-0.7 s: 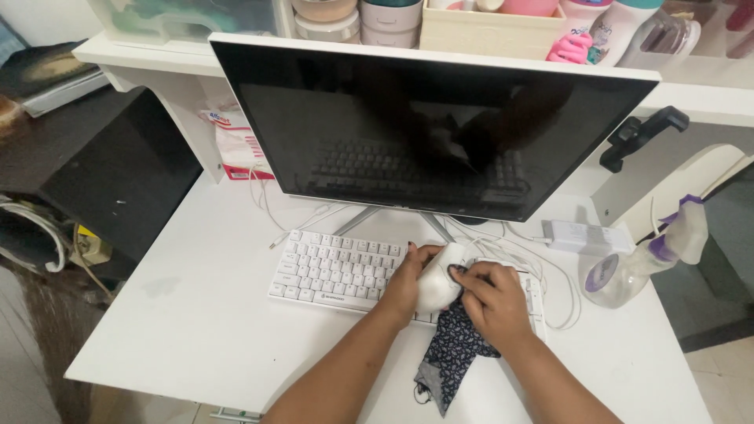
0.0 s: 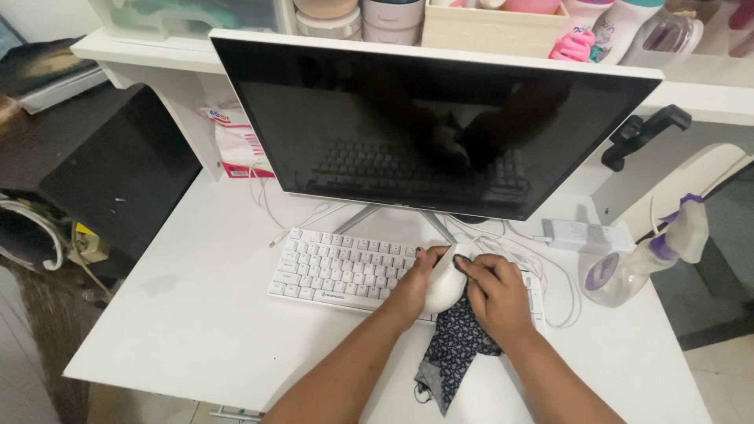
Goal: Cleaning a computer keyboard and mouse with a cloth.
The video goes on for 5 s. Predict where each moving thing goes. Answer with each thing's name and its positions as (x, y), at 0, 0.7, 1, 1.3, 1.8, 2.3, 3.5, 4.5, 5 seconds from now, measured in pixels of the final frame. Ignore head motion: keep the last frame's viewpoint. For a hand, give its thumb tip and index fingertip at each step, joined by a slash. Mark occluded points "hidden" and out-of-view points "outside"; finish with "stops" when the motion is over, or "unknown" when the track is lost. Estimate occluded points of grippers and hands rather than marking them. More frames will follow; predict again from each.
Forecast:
left hand: (422, 247)/(457, 252) (432, 259)/(454, 252) (448, 270)/(463, 259) (446, 270)/(455, 257) (422, 246)/(454, 256) (429, 249)/(448, 247) (443, 258)/(459, 264) (407, 239)/(444, 247) (404, 236)/(445, 248)
right hand: (469, 282)/(456, 264) (466, 295)/(451, 280) (483, 282)/(470, 265) (476, 281)/(461, 263) (477, 281)/(464, 256) (479, 280)/(468, 261) (483, 278)/(470, 256) (475, 283)/(468, 263) (475, 282)/(467, 266)

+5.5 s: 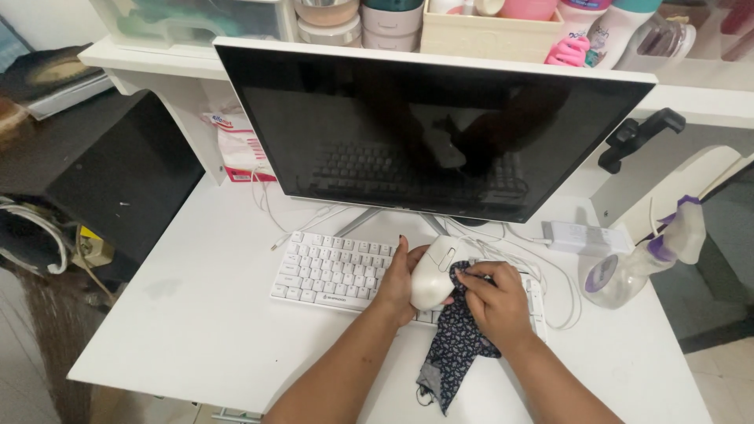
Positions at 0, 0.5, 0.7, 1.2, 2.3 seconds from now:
dark floral cloth: (455, 340) (452, 342) (448, 354) (454, 343) (455, 338)
left hand: (402, 237)/(442, 246) (400, 237)/(441, 246) (399, 237)/(437, 246) (414, 241)/(444, 253) (430, 259)/(431, 245)
right hand: (466, 291)/(457, 277) (465, 292)/(453, 278) (448, 308)/(432, 295) (471, 287)/(461, 274) (448, 286)/(464, 243)

